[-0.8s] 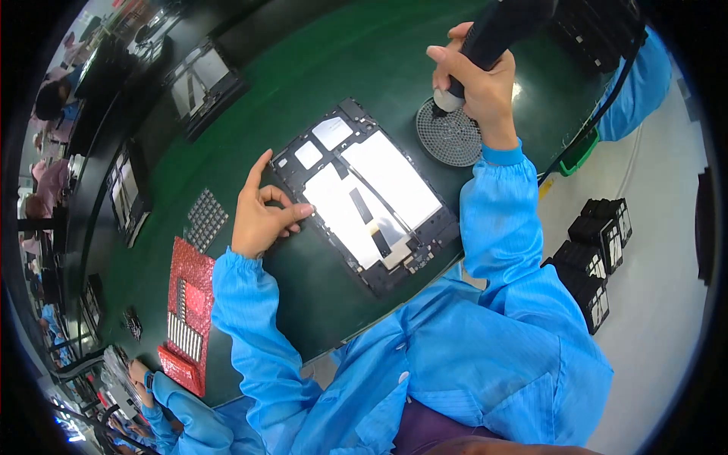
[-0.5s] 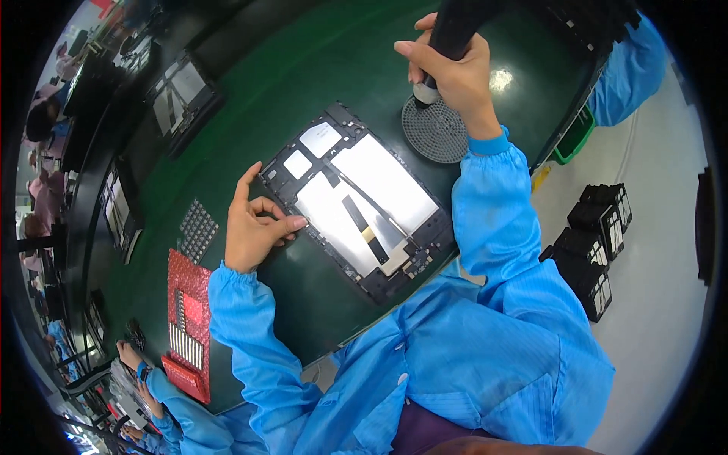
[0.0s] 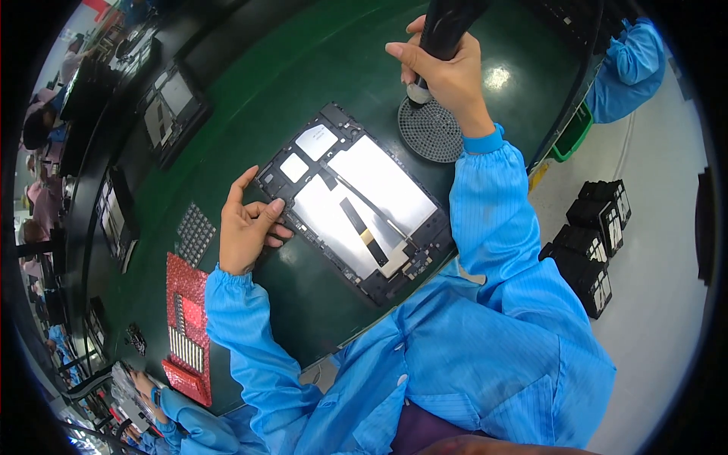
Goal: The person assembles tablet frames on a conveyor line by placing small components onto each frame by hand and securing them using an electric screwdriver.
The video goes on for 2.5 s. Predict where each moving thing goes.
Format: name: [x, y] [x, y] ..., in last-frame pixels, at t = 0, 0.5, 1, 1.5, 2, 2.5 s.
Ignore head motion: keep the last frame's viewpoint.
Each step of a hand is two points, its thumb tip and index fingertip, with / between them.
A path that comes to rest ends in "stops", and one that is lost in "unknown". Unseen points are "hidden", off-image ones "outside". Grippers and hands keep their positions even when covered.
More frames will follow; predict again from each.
black electric screwdriver: [442, 32] [465, 30] [302, 100] [292, 112] [291, 120] [286, 147]
left hand: [283, 204]/[257, 171] [290, 200]/[265, 172] [304, 183]/[284, 159] [305, 184]/[287, 159] [306, 184]/[288, 158] [274, 205]/[271, 197]
right hand: [393, 49]/[407, 33] [403, 43]/[418, 19] [263, 183]/[253, 140] [257, 195]/[253, 155] [261, 201]/[254, 162] [256, 210]/[251, 171]

